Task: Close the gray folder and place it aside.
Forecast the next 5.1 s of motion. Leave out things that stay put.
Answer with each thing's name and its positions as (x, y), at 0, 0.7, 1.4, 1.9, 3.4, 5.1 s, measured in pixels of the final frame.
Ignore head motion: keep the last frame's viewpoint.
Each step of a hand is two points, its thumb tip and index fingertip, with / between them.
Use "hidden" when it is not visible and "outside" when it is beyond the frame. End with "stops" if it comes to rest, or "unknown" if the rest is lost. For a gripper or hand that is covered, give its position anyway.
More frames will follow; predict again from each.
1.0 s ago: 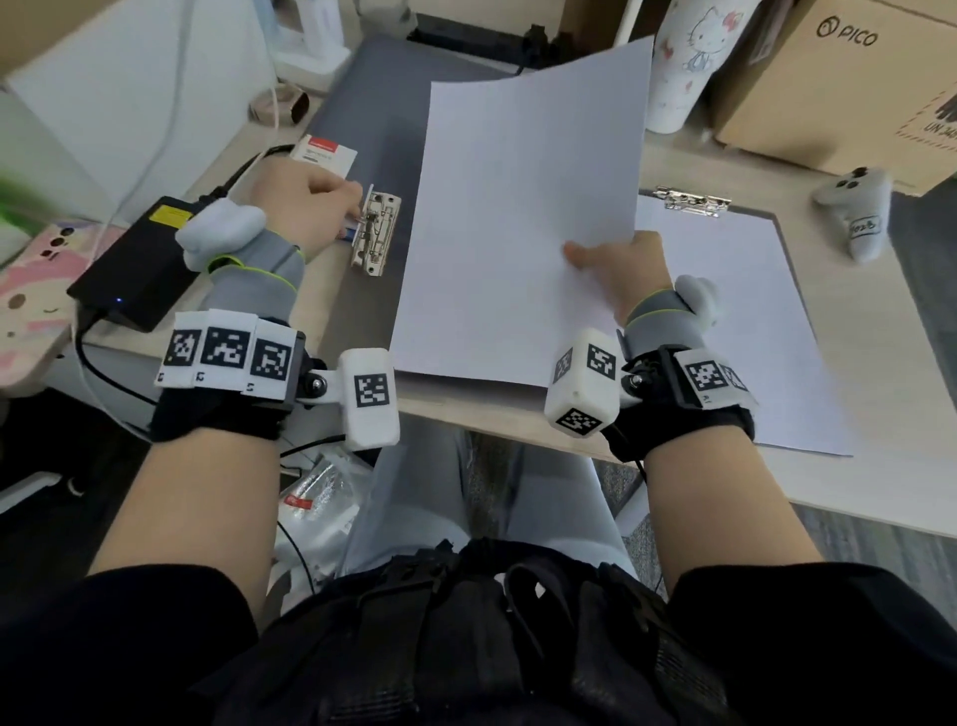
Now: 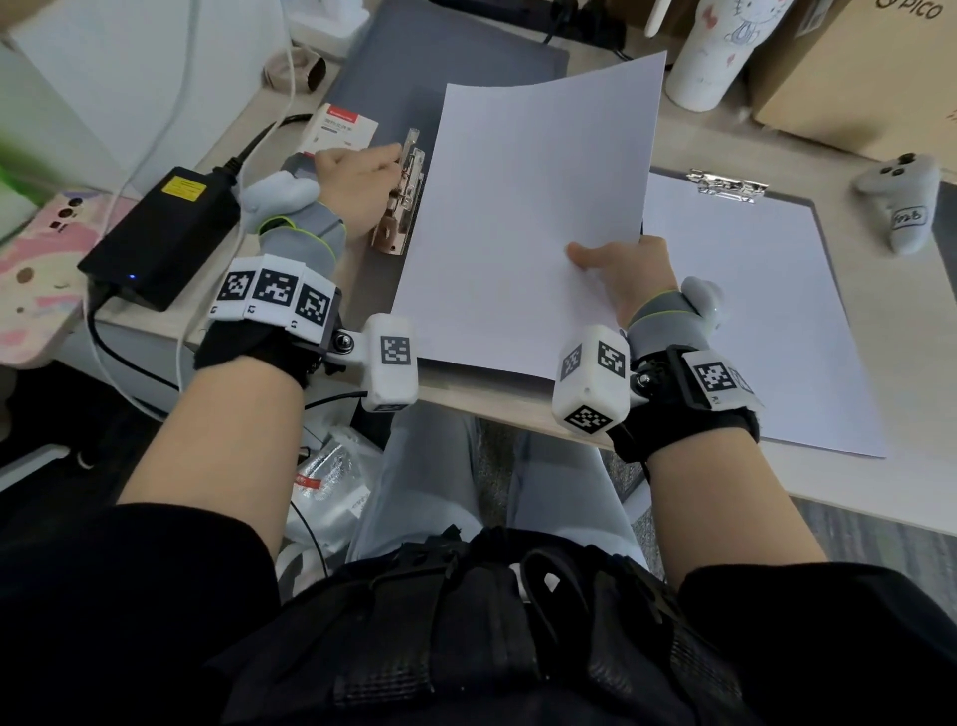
gray folder with metal clips: (377, 284) (627, 207) (616, 205) (620, 197) (624, 214) (830, 204)
white paper sheet: (523, 228) (493, 226) (479, 240) (494, 242) (486, 232) hidden
left hand: (383, 172)/(414, 180) (386, 249)/(385, 184) (391, 258)/(390, 188) (434, 227)/(412, 171) (394, 234)/(393, 228) (839, 222)/(798, 127)
right hand: (563, 247)/(585, 257) (540, 239)/(573, 247) (521, 261)/(580, 220) (521, 264)/(549, 205) (523, 266)/(550, 209) (830, 199)/(793, 176)

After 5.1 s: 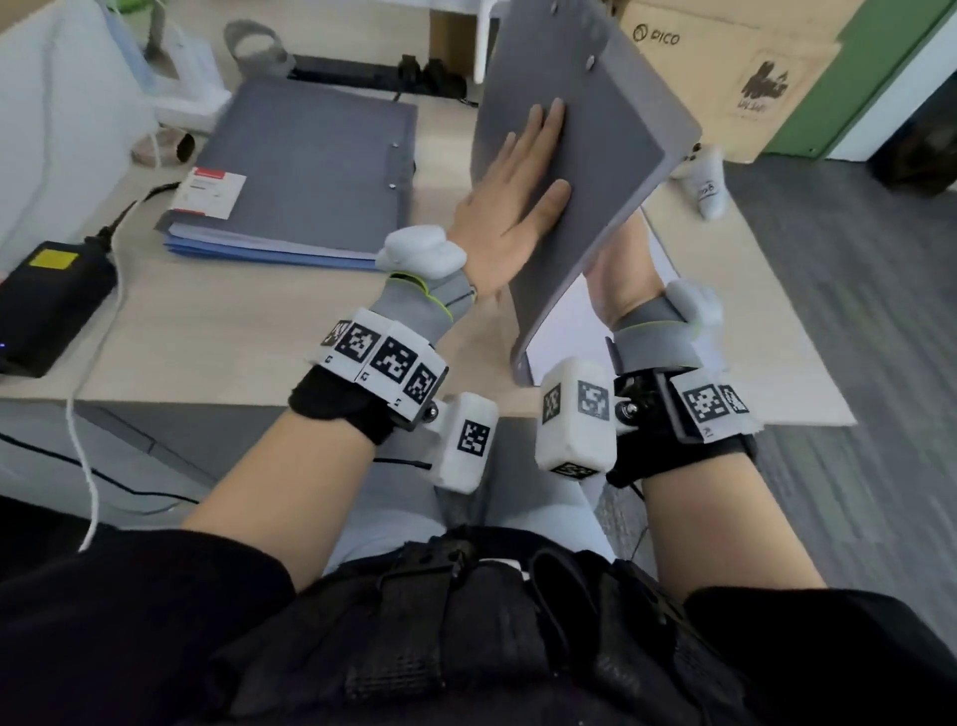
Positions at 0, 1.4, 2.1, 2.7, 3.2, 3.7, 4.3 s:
gray folder with metal clips: (576, 172) (573, 272) (518, 205) (332, 149) (314, 156) stops
left hand: (578, 182)/(549, 124) (533, 288)/(471, 271) (456, 230)/(439, 188) (241, 159)/(211, 141) (218, 160)/(210, 138) (212, 162)/(207, 141) (214, 170)/(202, 162)
right hand: (572, 168)/(549, 158) (621, 293)/(681, 273) (569, 250)/(627, 255) (391, 188)/(451, 170) (357, 172)/(418, 171) (356, 183)/(408, 182) (357, 188)/(403, 190)

